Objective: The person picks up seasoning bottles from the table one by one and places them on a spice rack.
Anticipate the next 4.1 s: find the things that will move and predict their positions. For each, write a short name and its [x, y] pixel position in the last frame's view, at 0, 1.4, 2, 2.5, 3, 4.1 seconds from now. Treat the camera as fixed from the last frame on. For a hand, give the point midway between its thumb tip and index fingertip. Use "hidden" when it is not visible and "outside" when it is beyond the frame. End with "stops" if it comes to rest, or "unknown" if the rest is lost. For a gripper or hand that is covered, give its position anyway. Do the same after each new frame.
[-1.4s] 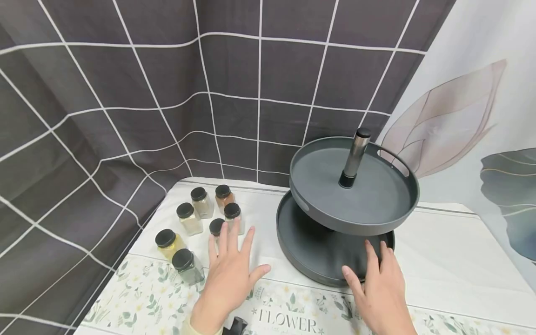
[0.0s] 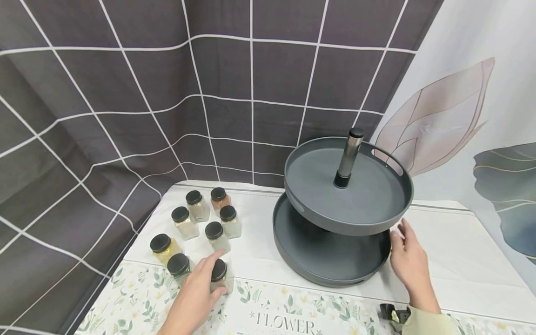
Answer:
brown spice jar with black lid: [222, 276] [219, 262] [219, 212] [233, 179] [271, 147] [303, 162]
left hand: [228, 271] [224, 256] [223, 205] [235, 168] [277, 134] [313, 150]
right hand: [407, 225] [413, 173] stops

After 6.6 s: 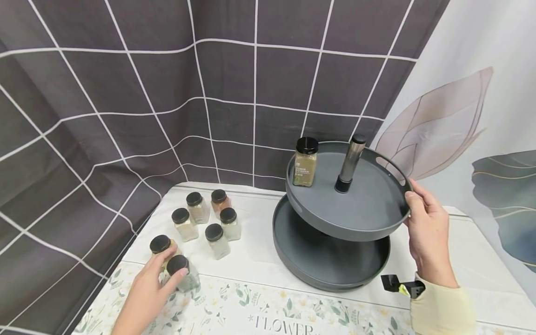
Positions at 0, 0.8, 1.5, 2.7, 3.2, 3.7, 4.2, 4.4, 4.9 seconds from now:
green herb jar with black lid: [183, 274] [182, 273] [186, 270] [221, 195] [252, 170] [278, 164] [298, 160] [302, 163] [309, 170]
left hand: [183, 258] [180, 273] [186, 268] [220, 191] [252, 160] [283, 155] [303, 152] [309, 153] [316, 159]
right hand: [415, 185] [414, 188] [416, 188] [419, 191] [421, 191] [421, 193] [421, 196] stops

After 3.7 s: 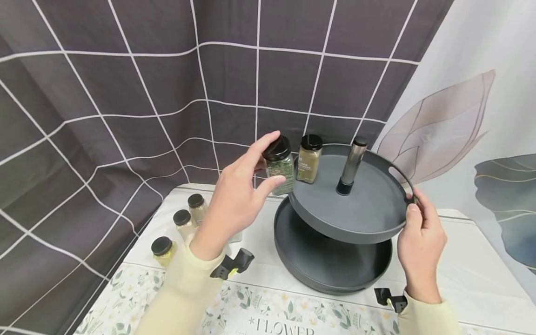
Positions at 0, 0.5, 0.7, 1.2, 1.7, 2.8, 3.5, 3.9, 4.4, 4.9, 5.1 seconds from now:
green herb jar with black lid: [280, 166] [299, 162] [304, 165] [311, 172] [312, 175] [309, 177] stops
left hand: [285, 157] [305, 154] [310, 155] [318, 161] [321, 165] [310, 165] [203, 182] [177, 211] [164, 240] [168, 252] [167, 254]

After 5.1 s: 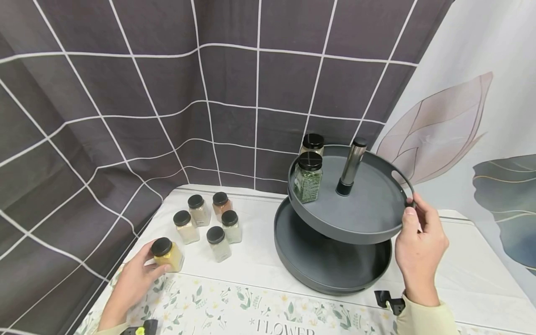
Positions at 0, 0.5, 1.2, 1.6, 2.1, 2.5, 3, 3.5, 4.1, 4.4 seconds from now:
yellow spice jar with black lid: [167, 254] [168, 254] [168, 256] [167, 254] [164, 244] [167, 235] [183, 221] [210, 200] [242, 179] [259, 172]
left hand: [167, 254] [168, 255] [167, 255] [166, 254] [162, 244] [165, 235] [179, 220] [207, 199] [241, 179] [261, 172]

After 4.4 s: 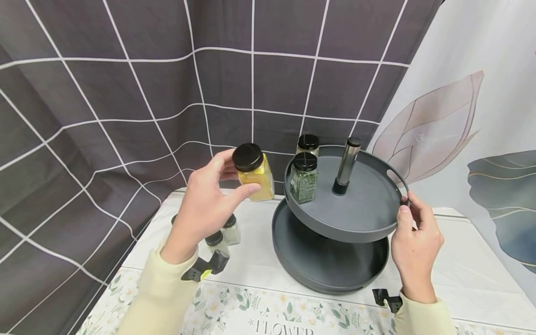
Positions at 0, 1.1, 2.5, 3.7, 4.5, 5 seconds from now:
yellow spice jar with black lid: [254, 172] [317, 181] [328, 198] [317, 194] stops
left hand: [256, 173] [321, 179] [331, 195] [226, 190] [181, 211] [183, 218]
right hand: [414, 197] [414, 199] [415, 199] [414, 200] [414, 203] [417, 209]

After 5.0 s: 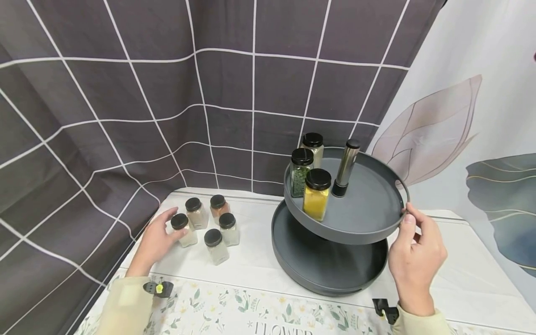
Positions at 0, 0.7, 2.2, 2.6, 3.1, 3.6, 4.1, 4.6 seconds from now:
cream spice jar with black lid: [184, 230] [184, 230] [182, 211] [191, 203] [210, 191] [248, 182] [287, 175] [313, 179]
left hand: [182, 219] [184, 226] [180, 206] [186, 193] [205, 179] [247, 170] [290, 164] [320, 169]
right hand: [416, 210] [415, 213] [405, 215] [403, 217] [399, 219] [396, 221] [393, 224] [387, 227]

